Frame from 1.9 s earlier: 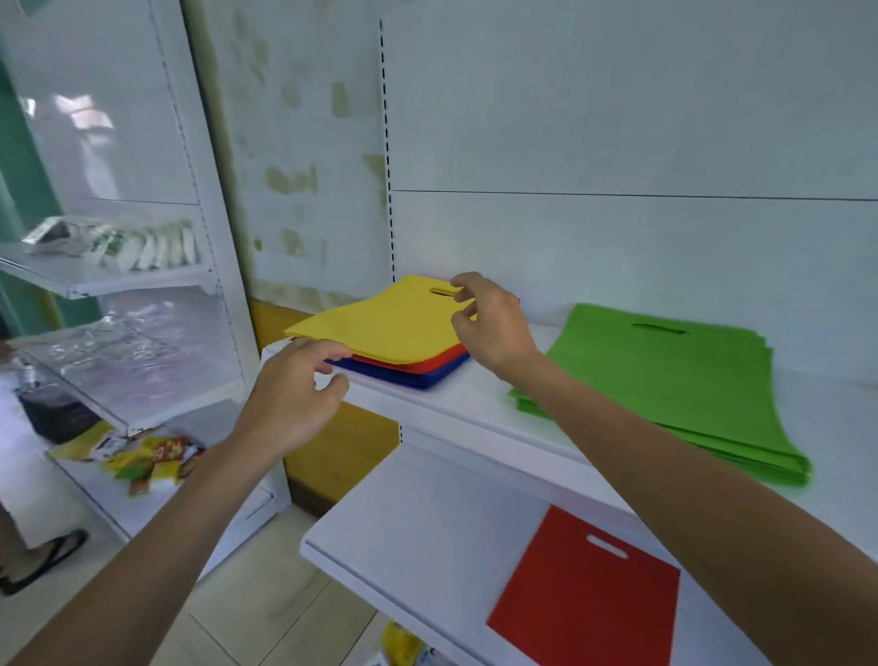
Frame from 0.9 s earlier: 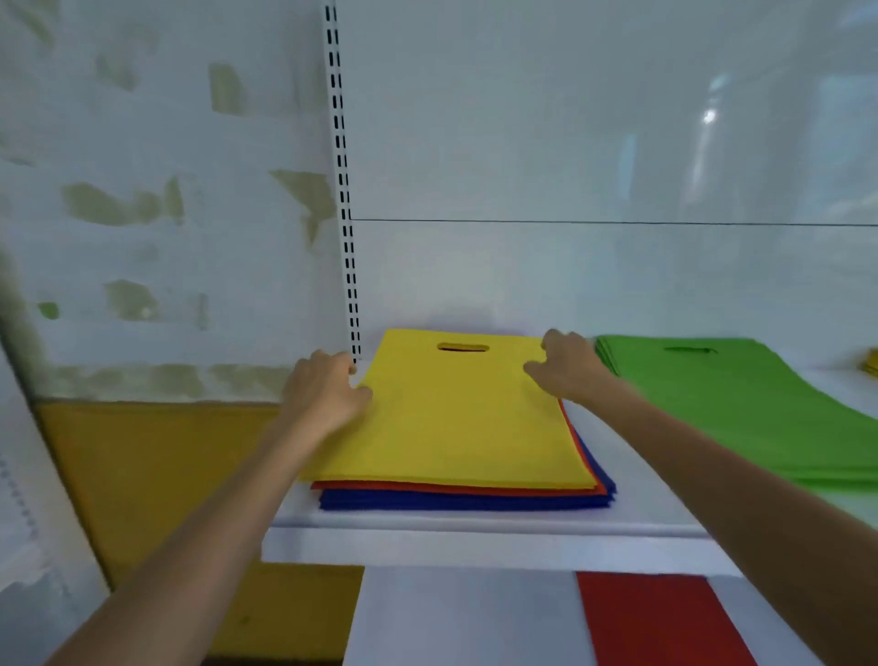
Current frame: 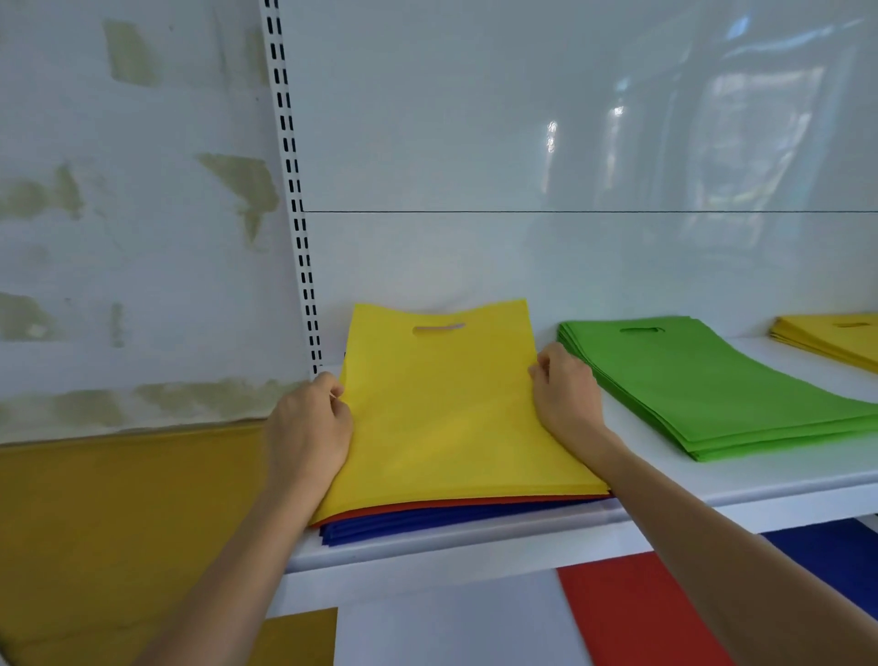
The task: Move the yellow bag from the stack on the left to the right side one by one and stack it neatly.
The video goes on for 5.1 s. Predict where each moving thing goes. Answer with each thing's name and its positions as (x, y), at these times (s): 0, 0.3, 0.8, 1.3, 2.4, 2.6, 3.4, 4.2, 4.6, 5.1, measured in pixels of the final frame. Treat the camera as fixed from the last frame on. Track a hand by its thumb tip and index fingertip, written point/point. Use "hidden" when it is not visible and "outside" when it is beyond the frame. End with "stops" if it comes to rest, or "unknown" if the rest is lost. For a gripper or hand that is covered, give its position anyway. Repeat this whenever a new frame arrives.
yellow bag with cut-out handle: (442, 409) (469, 379) outside outside (872, 366) (867, 366) (803, 334) stops
left hand: (330, 390)/(337, 384) (357, 348)/(366, 338) (783, 370)/(786, 355) outside outside outside outside (529, 487)/(513, 459) (384, 434)/(388, 416) (349, 407)/(320, 396)
right hand: (539, 362)/(540, 366) (579, 322)/(579, 300) outside outside outside outside (851, 365)/(810, 351) (551, 346)/(523, 324) (529, 342)/(511, 322) (530, 380)/(539, 384)

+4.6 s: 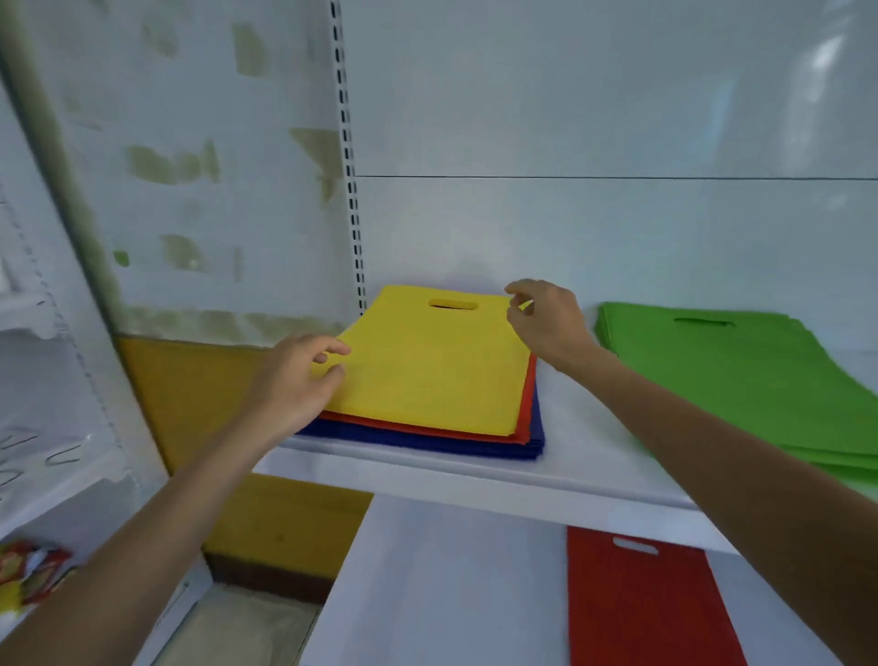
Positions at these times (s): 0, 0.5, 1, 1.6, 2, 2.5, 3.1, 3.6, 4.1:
yellow bag with cut-out handle: (432, 361) (430, 353) (422, 350) outside hidden outside outside outside outside
left hand: (339, 360)/(351, 348) (345, 342)/(331, 331) (325, 324)/(328, 326) (796, 388)/(782, 372) outside outside outside outside outside
right hand: (512, 308)/(505, 288) (521, 349)/(534, 355) (515, 322)/(521, 324) outside unknown

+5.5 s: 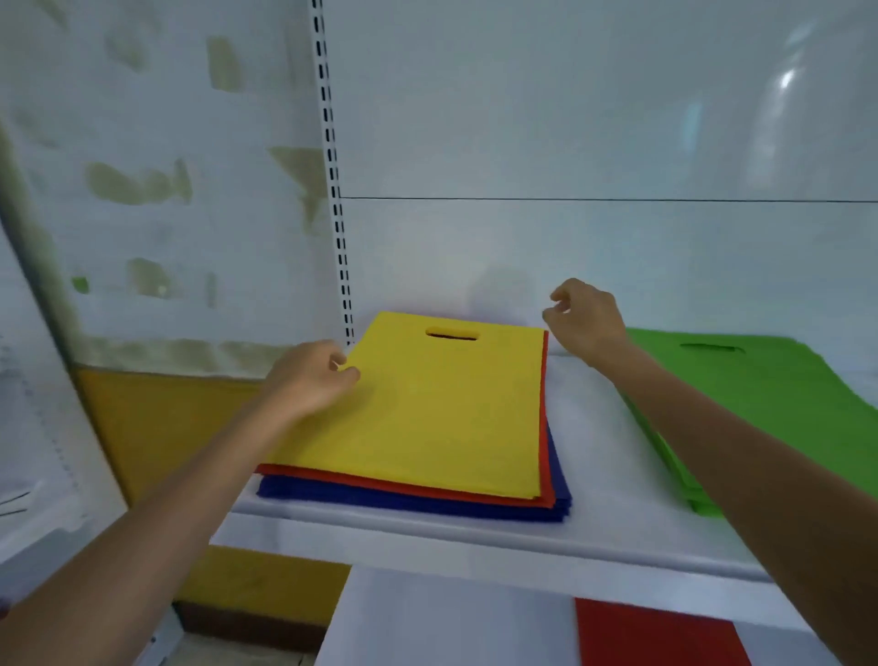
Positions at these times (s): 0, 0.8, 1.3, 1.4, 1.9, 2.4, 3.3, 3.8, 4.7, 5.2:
yellow bag with cut-out handle: (428, 405) (432, 396) (657, 381) (842, 408) outside outside outside outside stops
left hand: (357, 370)/(348, 359) (337, 355)/(328, 354) (520, 327)/(531, 310) (666, 347)/(671, 317) outside outside outside outside (564, 606)/(550, 547) (402, 427)/(407, 403)
right hand: (550, 308)/(553, 297) (525, 368)/(540, 371) (830, 324)/(820, 304) outside unknown

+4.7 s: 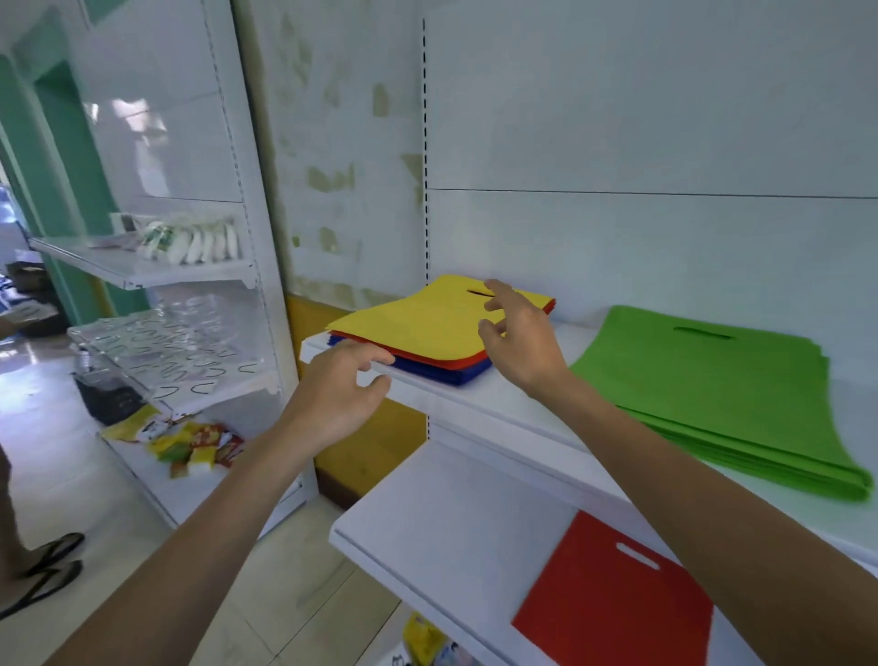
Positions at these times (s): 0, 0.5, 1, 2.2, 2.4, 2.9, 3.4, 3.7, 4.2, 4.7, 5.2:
yellow bag with cut-out handle: (432, 316) (432, 316) (447, 331) (578, 332) (817, 433) hidden outside outside outside outside outside
left hand: (387, 368)/(397, 353) (387, 315)/(397, 306) (394, 308)/(393, 309) (467, 283)/(481, 271) (621, 354)/(647, 323) outside outside outside outside outside/(872, 392) (430, 388)/(431, 365)
right hand: (484, 318)/(486, 278) (472, 279)/(475, 255) (503, 309)/(531, 310) (650, 305)/(665, 279) outside unknown

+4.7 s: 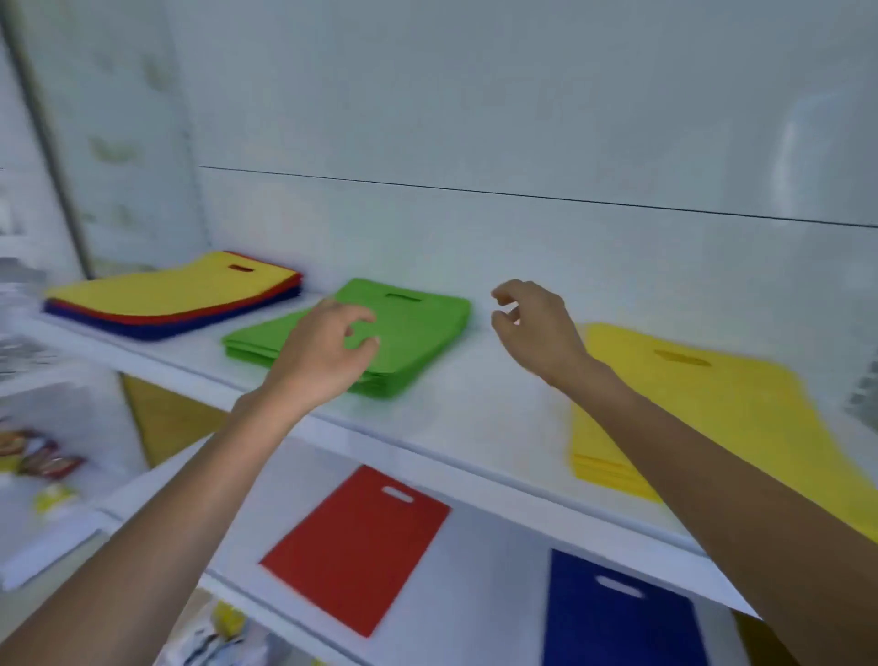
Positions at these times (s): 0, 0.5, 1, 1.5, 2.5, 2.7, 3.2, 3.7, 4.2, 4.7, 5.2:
yellow bag with cut-out handle: (176, 286) (176, 286) (176, 286) (176, 286) (197, 282) (197, 281) (377, 394) outside (845, 516) (697, 422) (673, 387)
left hand: (374, 338)/(375, 317) (43, 329)/(59, 311) (42, 292)/(54, 279) (118, 270)/(130, 263) (118, 256)/(118, 259) (113, 243)/(116, 245) (261, 325)/(278, 320) (537, 475)/(555, 500) (673, 410)/(688, 393) (615, 413)/(615, 395) (550, 374)/(555, 366)
right hand: (498, 311)/(492, 292) (179, 299)/(182, 284) (157, 256)/(161, 247) (236, 254)/(242, 247) (225, 272)/(230, 275) (220, 261)/(231, 250) (379, 388)/(406, 353) outside outside (822, 439)/(808, 423) (747, 355)/(731, 343)

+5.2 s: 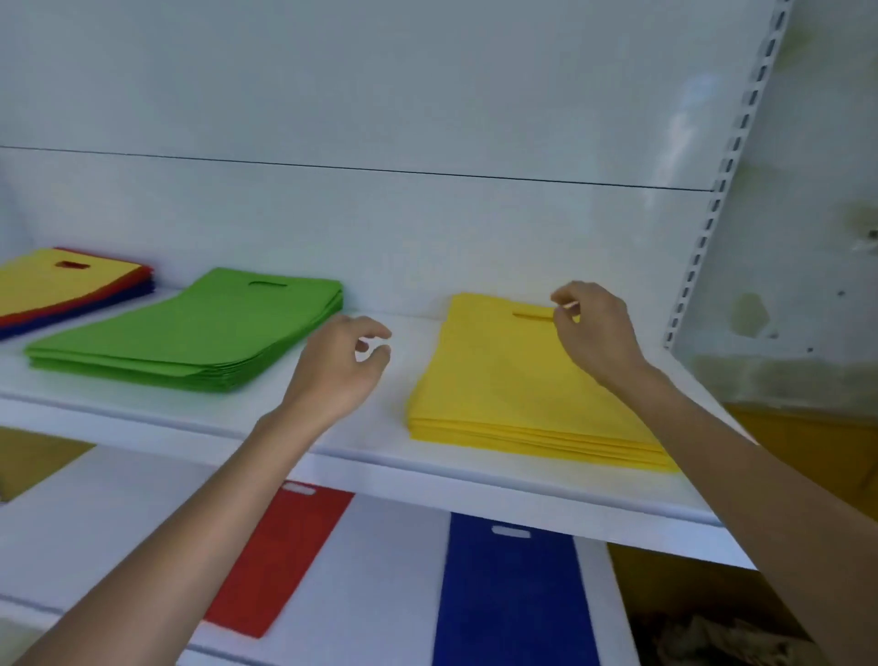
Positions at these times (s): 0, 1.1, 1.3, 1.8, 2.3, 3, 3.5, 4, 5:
yellow bag with cut-out handle: (48, 279) (48, 279) (48, 279) (48, 279) (31, 309) outside (55, 310) (290, 651) (567, 357)
left hand: (385, 343)/(393, 335) outside outside outside outside outside outside (164, 481)/(210, 444) (462, 334)/(464, 304)
right hand: (560, 306)/(551, 298) outside outside outside (63, 280)/(98, 277) (34, 264)/(45, 263) (70, 296)/(90, 276) outside (659, 342)/(683, 311)

